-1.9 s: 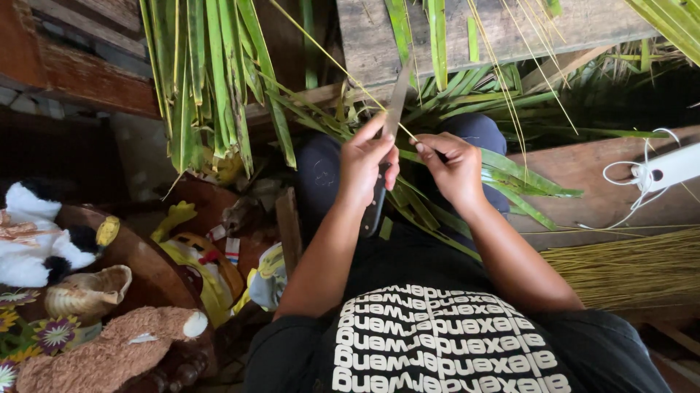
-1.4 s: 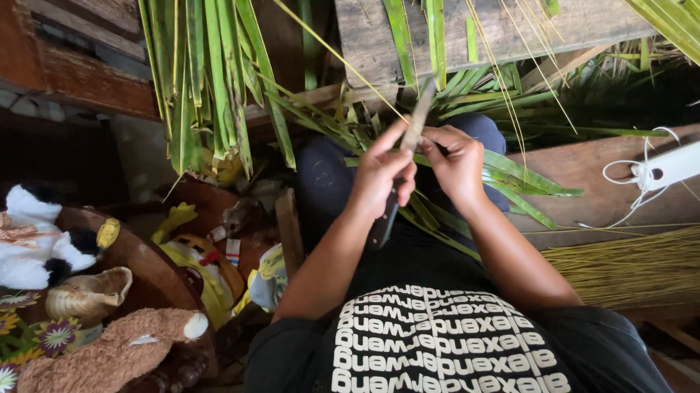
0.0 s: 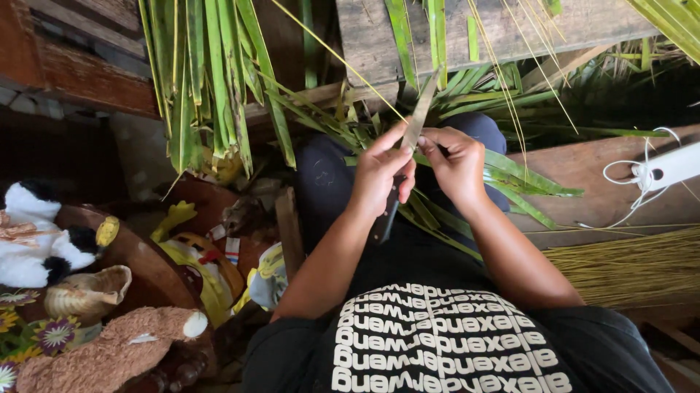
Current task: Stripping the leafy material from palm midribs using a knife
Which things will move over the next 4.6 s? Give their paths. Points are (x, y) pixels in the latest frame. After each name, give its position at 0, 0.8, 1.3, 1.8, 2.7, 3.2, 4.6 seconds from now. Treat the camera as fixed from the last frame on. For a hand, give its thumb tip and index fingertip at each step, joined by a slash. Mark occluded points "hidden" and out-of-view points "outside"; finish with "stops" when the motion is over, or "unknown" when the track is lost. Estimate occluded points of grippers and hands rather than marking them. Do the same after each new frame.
knife with black handle: (407, 153) (360, 137) (368, 136) (352, 132) (389, 144) (395, 152) (396, 150)
thin yellow-green palm midrib: (369, 85) (364, 106) (360, 104) (370, 105) (380, 102) (382, 103) (397, 117)
left hand: (409, 151)/(404, 119) (358, 122)/(348, 97) (368, 130)/(353, 102) (353, 128)/(332, 100) (392, 141)/(382, 107) (398, 149)/(388, 114) (399, 146)/(386, 114)
right hand: (423, 139)/(418, 139) (419, 153)/(413, 151) (413, 135)/(417, 121) (406, 139)/(402, 137) (413, 139)/(410, 136) (415, 141)/(412, 138) (413, 135)/(410, 132)

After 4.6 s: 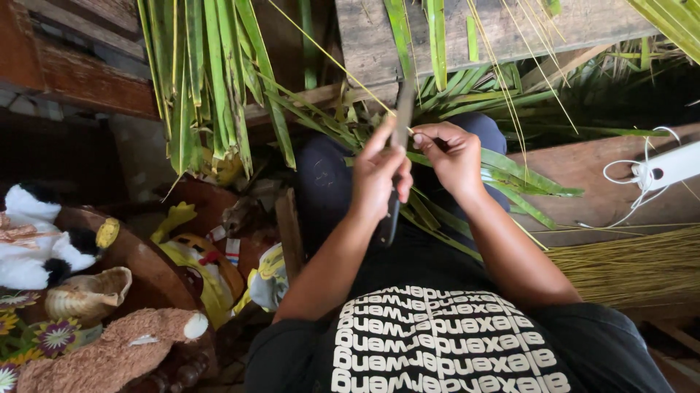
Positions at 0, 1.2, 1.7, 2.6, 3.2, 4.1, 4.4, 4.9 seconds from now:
knife with black handle: (398, 153) (406, 156) (400, 155) (373, 138) (403, 155) (411, 158) (378, 141) (418, 159)
thin yellow-green palm midrib: (399, 120) (413, 125) (417, 132) (410, 132) (414, 132) (418, 133) (416, 141) (422, 132)
left hand: (401, 149)/(389, 117) (410, 154)/(400, 118) (403, 150)/(395, 115) (374, 134)/(362, 103) (406, 150)/(396, 118) (415, 158)/(407, 121) (380, 135)/(367, 103) (421, 163)/(414, 123)
right hand: (415, 138)/(413, 135) (422, 139)/(422, 134) (424, 142)/(424, 139) (425, 146)/(423, 144) (424, 140)/(423, 141) (424, 139)/(423, 141) (422, 146)/(422, 150) (427, 141)/(427, 142)

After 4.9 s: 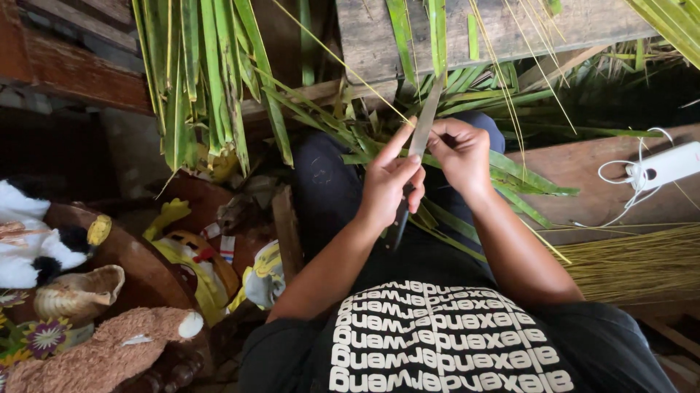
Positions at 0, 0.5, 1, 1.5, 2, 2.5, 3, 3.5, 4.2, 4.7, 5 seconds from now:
knife with black handle: (415, 156) (390, 148) (400, 148) (390, 141) (369, 132) (408, 154) (386, 146) (373, 139) (399, 151) (408, 156) (413, 158)
thin yellow-green palm midrib: (418, 129) (416, 133) (415, 131) (415, 136) (414, 144) (409, 130) (423, 144) (423, 147) stops
left hand: (417, 159)/(409, 119) (389, 141)/(380, 108) (401, 148)/(390, 112) (393, 143)/(380, 106) (370, 133)/(357, 102) (410, 158)/(401, 121) (387, 146)/(376, 113) (373, 137)/(362, 106) (399, 152)/(391, 118) (412, 158)/(402, 120) (413, 161)/(405, 125)
right hand: (424, 138)/(423, 138) (423, 142)/(423, 146) (423, 140)/(423, 145) (425, 142)/(422, 145) (429, 154)/(426, 154) (417, 136)/(414, 134) (419, 145)/(416, 144) (423, 149)/(420, 148) (413, 142)/(413, 143) (419, 141)/(418, 139) (420, 143)/(421, 142)

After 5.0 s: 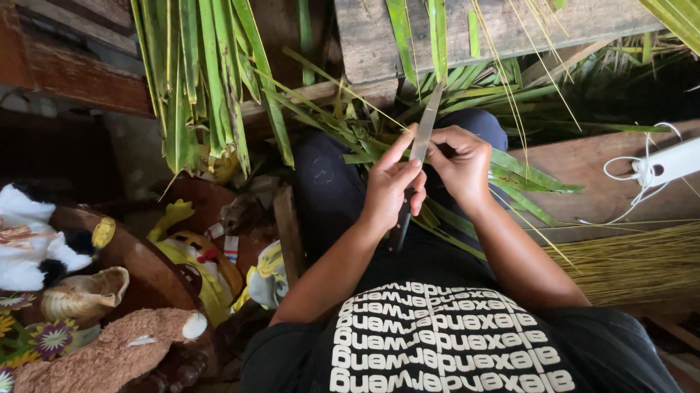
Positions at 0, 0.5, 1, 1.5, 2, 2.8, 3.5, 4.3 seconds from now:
knife with black handle: (417, 160) (407, 155) (381, 145) (399, 152) (400, 153) (370, 138) (404, 154) (405, 153)
thin yellow-green palm midrib: (433, 148) (437, 149) (432, 151) (443, 160) (457, 170) (462, 173) (468, 175) (464, 179)
left hand: (417, 163)/(410, 127) (409, 155)/(401, 119) (382, 142)/(372, 108) (399, 152)/(391, 118) (403, 155)/(394, 120) (373, 140)/(362, 108) (404, 164)/(397, 119) (404, 164)/(396, 123)
right hand: (424, 145)/(425, 144) (427, 144)/(426, 143) (422, 147)/(423, 147) (415, 141)/(414, 144) (410, 140)/(410, 138) (408, 143)/(407, 144) (413, 136)/(411, 132) (414, 140)/(414, 140)

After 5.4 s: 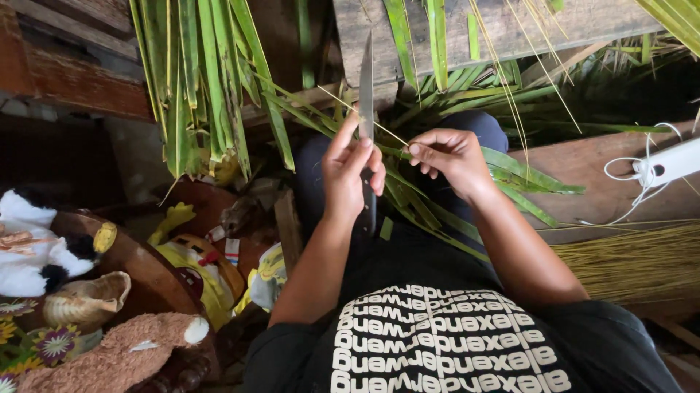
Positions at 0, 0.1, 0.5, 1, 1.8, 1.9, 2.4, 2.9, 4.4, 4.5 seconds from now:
knife with black handle: (366, 133) (383, 144) (404, 154) (410, 156) (395, 148) (409, 154) (396, 146) (394, 143) (387, 139) (393, 142)
thin yellow-green palm midrib: (443, 169) (441, 168) (439, 161) (442, 163) (449, 155) (447, 153) (444, 156) (442, 157) (450, 163) (452, 166)
left hand: (367, 143)/(355, 105) (382, 149)/(372, 109) (405, 162)/(399, 123) (411, 164)/(405, 123) (397, 153)/(378, 113) (410, 160)/(398, 117) (397, 151)/(390, 112) (395, 149)/(387, 111) (388, 146)/(381, 109) (393, 149)/(385, 111)
right hand: (414, 150)/(414, 151) (413, 148)/(412, 147) (413, 146)/(411, 140) (416, 145)/(414, 141) (417, 140)/(418, 135) (416, 140)/(418, 135) (418, 143)/(416, 140) (415, 142)/(413, 140) (408, 147)/(406, 144) (407, 143)/(407, 142)

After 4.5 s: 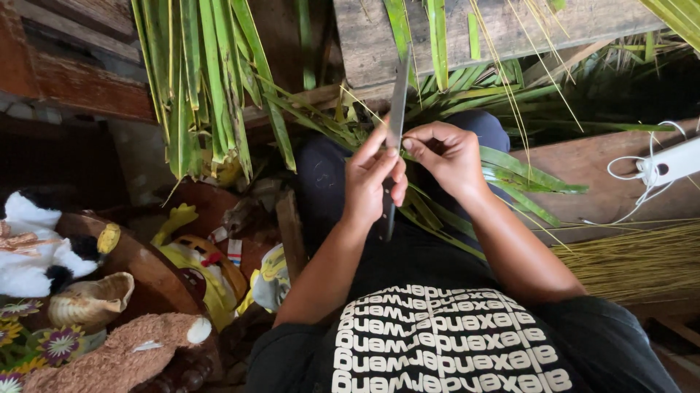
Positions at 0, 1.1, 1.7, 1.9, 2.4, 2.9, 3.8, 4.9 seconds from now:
knife with black handle: (394, 144) (354, 130) (361, 134) (381, 144) (410, 154) (411, 156) (368, 135) (387, 145)
thin yellow-green palm midrib: (453, 168) (460, 170) (430, 155) (427, 151) stops
left hand: (394, 151)/(386, 113) (353, 137)/(341, 108) (358, 138)/(349, 110) (379, 145)/(369, 110) (410, 162)/(406, 122) (409, 165)/(407, 122) (366, 138)/(361, 107) (387, 150)/(378, 113)
right hand: (408, 145)/(408, 144) (419, 147)/(419, 148) (420, 152)/(418, 154) (423, 149)/(420, 152) (417, 148)/(414, 148) stops

